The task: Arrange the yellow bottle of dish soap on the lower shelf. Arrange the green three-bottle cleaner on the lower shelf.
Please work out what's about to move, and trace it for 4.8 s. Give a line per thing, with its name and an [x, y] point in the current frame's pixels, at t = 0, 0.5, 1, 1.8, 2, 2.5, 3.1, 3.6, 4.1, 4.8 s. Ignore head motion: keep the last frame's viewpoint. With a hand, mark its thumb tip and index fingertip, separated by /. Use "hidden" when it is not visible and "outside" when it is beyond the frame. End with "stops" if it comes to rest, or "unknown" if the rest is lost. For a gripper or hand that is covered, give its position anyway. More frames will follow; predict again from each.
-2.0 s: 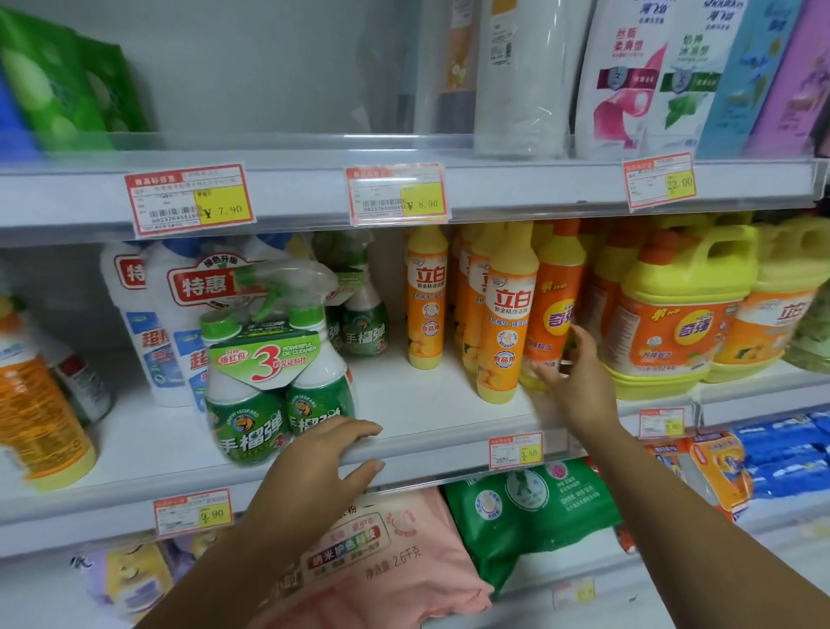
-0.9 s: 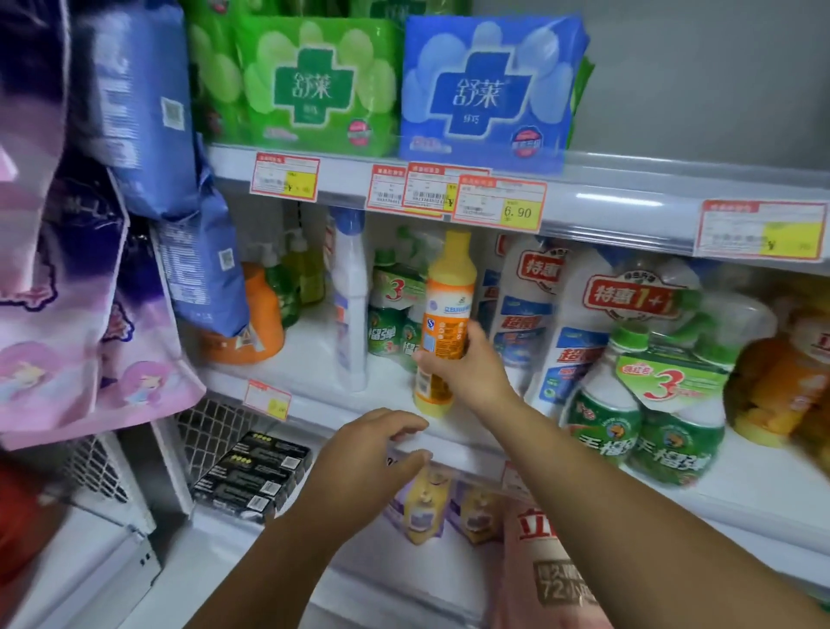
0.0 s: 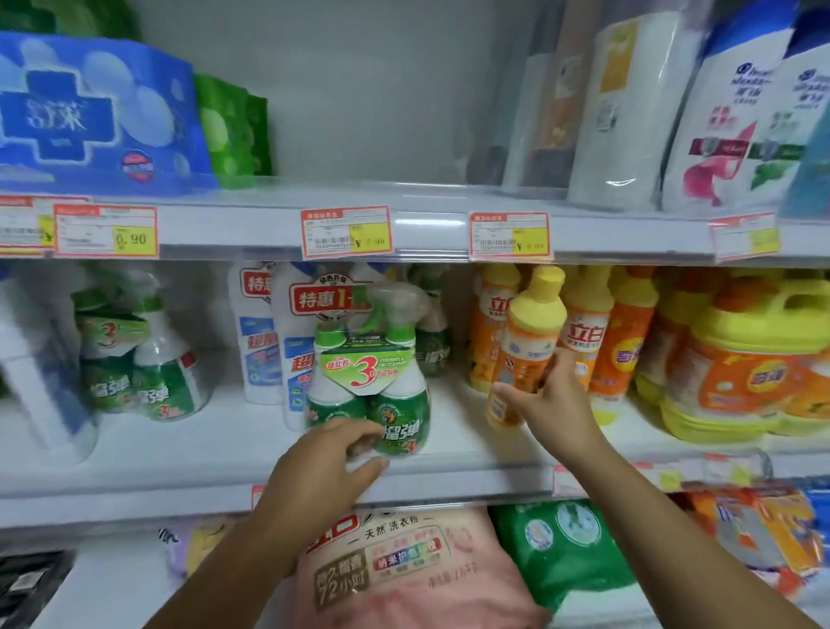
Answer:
yellow dish soap bottle with yellow cap: [525, 350] [506, 348] [504, 344] [508, 346] [507, 344] [514, 339] [506, 329] stops
green spray cleaner multipack: [370, 374] [370, 374] [370, 374] [370, 374] [370, 374] [370, 374] [370, 374] [370, 374] [331, 380] [181, 377]
white cleaner twin pack: [324, 331] [324, 331] [324, 331] [324, 331] [324, 331] [324, 331] [324, 331] [324, 331] [324, 331] [345, 341]
left hand: [387, 457]/[389, 424] [384, 463]/[387, 432] [382, 464]/[385, 430] [382, 465]/[385, 429] [380, 464]/[383, 430] [376, 466]/[381, 431] [374, 463]/[380, 431] [365, 456]/[371, 435] [313, 430]/[274, 369] [274, 429]/[175, 370]
right hand: [493, 386]/[528, 352] [477, 388]/[517, 350] [466, 398]/[514, 364] [474, 403]/[517, 373] [481, 395]/[515, 374] [483, 395]/[517, 379] [476, 385]/[515, 375] [484, 384]/[523, 371] [360, 440]/[372, 373] [365, 386]/[398, 348]

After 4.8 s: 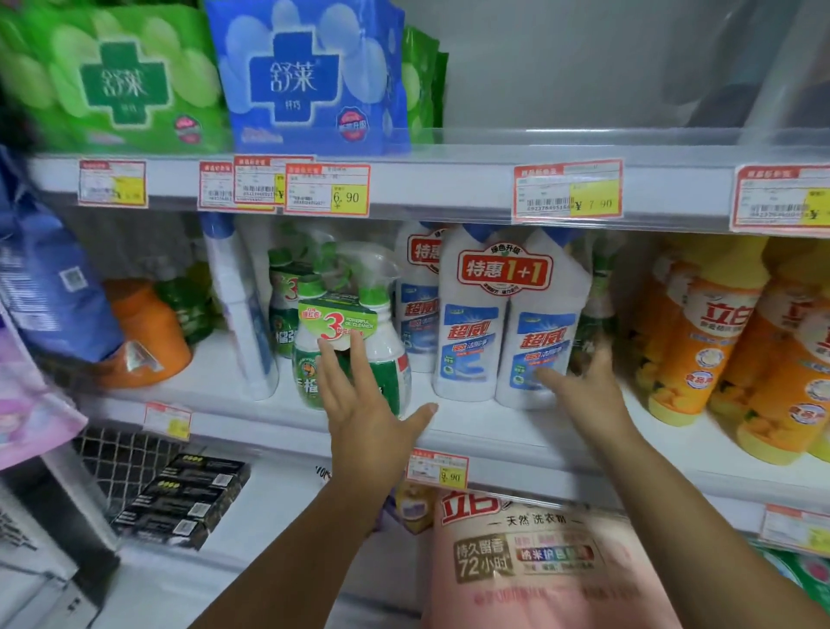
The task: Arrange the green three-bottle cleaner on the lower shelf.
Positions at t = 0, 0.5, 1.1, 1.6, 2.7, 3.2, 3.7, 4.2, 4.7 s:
yellow dish soap bottle with orange cap: hidden [539, 306] [537, 306] [612, 341] outside outside outside outside outside
green spray cleaner multipack: [350, 335] [332, 332] [331, 334] [340, 348] stops
white cleaner twin pack: [507, 318] [422, 326] [416, 316] stops
left hand: [434, 398]/[354, 328] [369, 407]/[329, 329] [409, 406]/[372, 332] [536, 451]/[525, 377] [674, 491]/[652, 430] [669, 489]/[649, 426] [668, 493]/[645, 423] [615, 485]/[599, 415] [480, 447]/[479, 395]
right hand: [526, 369]/[563, 332] [448, 389]/[452, 350] [509, 335]/[544, 305] [572, 391]/[598, 357] outside outside outside outside [571, 378]/[599, 337]

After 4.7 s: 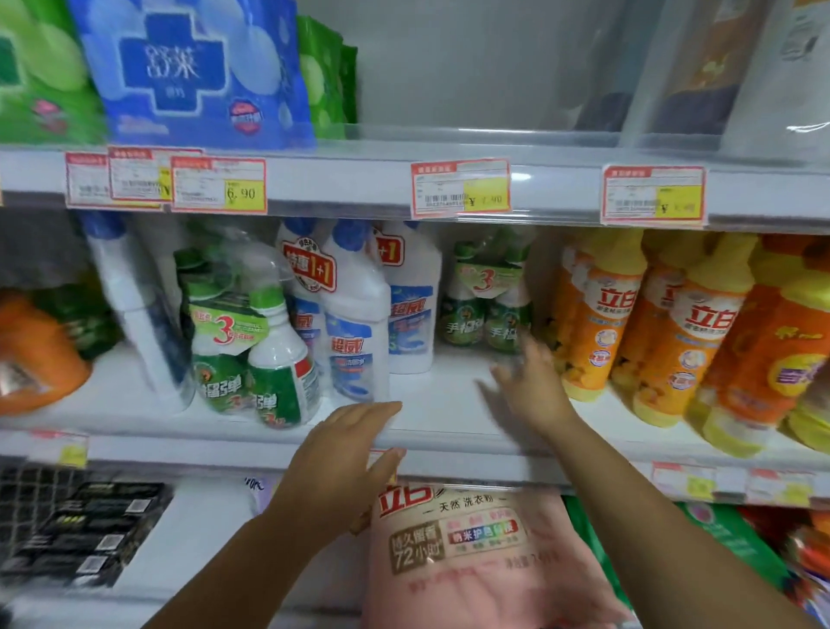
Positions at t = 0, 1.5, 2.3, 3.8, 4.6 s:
green spray cleaner multipack: [252, 337] [253, 335] [416, 376] [498, 312] [498, 312]
left hand: [404, 439]/[402, 389] [221, 427]/[224, 383] [373, 450]/[348, 375] [431, 426]/[428, 379] [296, 413]/[289, 374]
right hand: [492, 365]/[516, 325] [244, 389]/[292, 328] [412, 436]/[438, 357] [503, 345]/[536, 304] [359, 363]/[369, 324]

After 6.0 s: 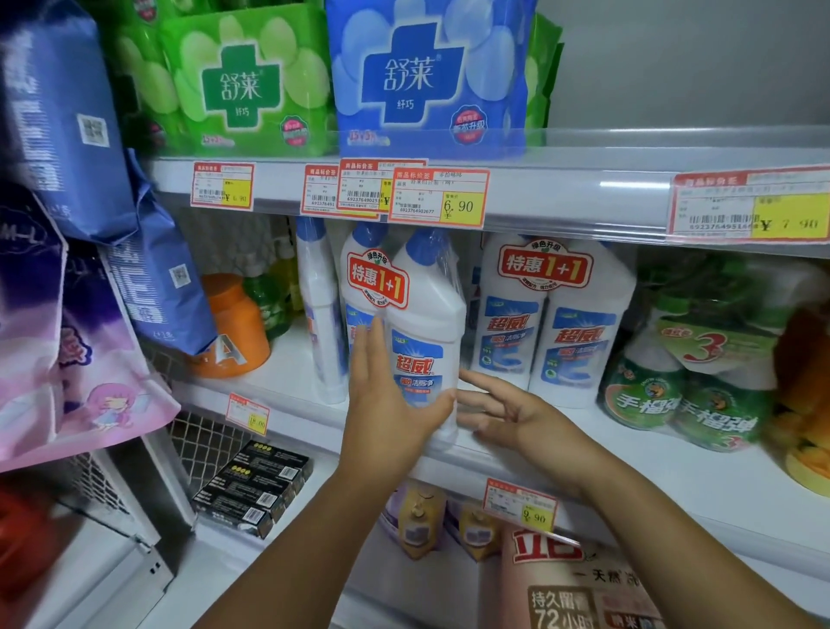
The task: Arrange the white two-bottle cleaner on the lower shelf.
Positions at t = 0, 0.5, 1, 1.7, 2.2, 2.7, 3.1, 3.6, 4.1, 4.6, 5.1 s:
green spray cleaner multipack: [413, 319] [413, 319] [403, 314] [467, 354] [578, 368] [698, 394] [703, 389] [721, 401] stops
white cleaner twin pack: [402, 331] [384, 317] [359, 313] [359, 308] [361, 322] stops
white cleaner twin pack: [545, 318] [545, 318] [545, 318] [545, 318] [545, 318] [545, 318] [545, 318] [545, 318] [542, 314] [509, 309] [507, 307]
left hand: [452, 388]/[375, 312] [430, 380]/[365, 311] [387, 373]/[345, 313] [380, 368]/[345, 341] [558, 421]/[520, 345] [651, 459]/[622, 389] [660, 457]/[631, 388] [494, 379]/[467, 343] [502, 371]/[486, 324] [476, 357]/[456, 314] [466, 356]/[452, 316]
right hand: [477, 425]/[456, 376] [479, 384]/[476, 348] [407, 349]/[432, 306] [492, 421]/[492, 358] [591, 440]/[637, 377] [730, 470]/[761, 406] [740, 466]/[784, 404] [565, 438]/[584, 375] [530, 389]/[600, 338] [519, 387]/[564, 334] [519, 388]/[561, 335]

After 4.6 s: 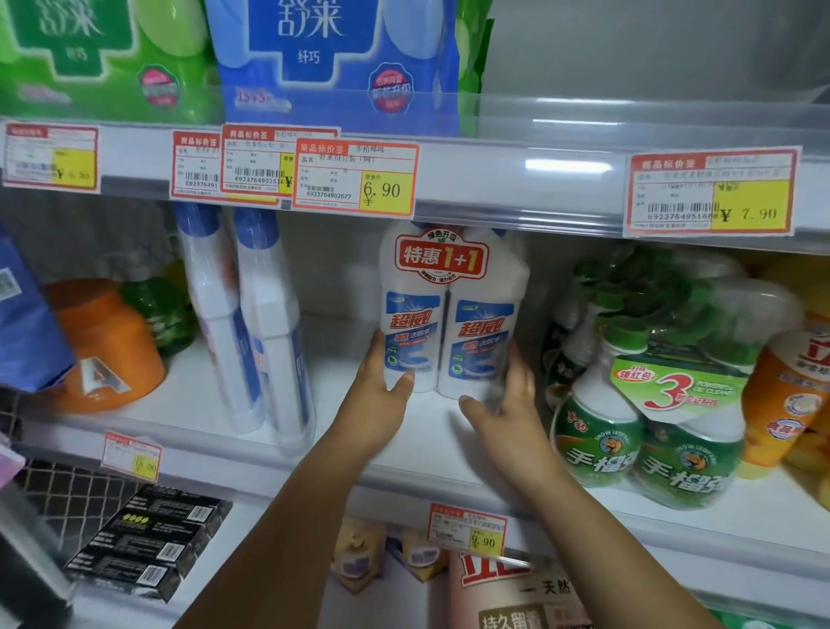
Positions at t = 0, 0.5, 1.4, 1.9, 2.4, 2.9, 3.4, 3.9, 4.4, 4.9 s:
white cleaner twin pack: [275, 331] [275, 331] [274, 323] [406, 341] [435, 336] [447, 330] [449, 328] [434, 329] [434, 329] hidden
white cleaner twin pack: [447, 311] [445, 309] [430, 311] hidden hidden hidden hidden hidden hidden hidden
white cleaner twin pack: [222, 318] [222, 318] [222, 318] [222, 318] [222, 318] [222, 318] [222, 318] [222, 318] [239, 322] [433, 360]
left hand: [413, 366]/[390, 318] [403, 365]/[386, 320] [218, 414]/[226, 375] [357, 410]/[299, 348] [403, 394]/[379, 357] [407, 381]/[385, 341] [371, 392]/[356, 348] [152, 425]/[161, 395] [159, 420]/[161, 383] [386, 407]/[347, 346]
right hand: [461, 396]/[505, 335] [461, 397]/[501, 336] [235, 397]/[280, 347] [441, 419]/[448, 385] [455, 410]/[480, 354] [466, 397]/[484, 356] [472, 397]/[511, 360] [248, 425]/[275, 374] [258, 383]/[277, 352] [466, 444]/[471, 395]

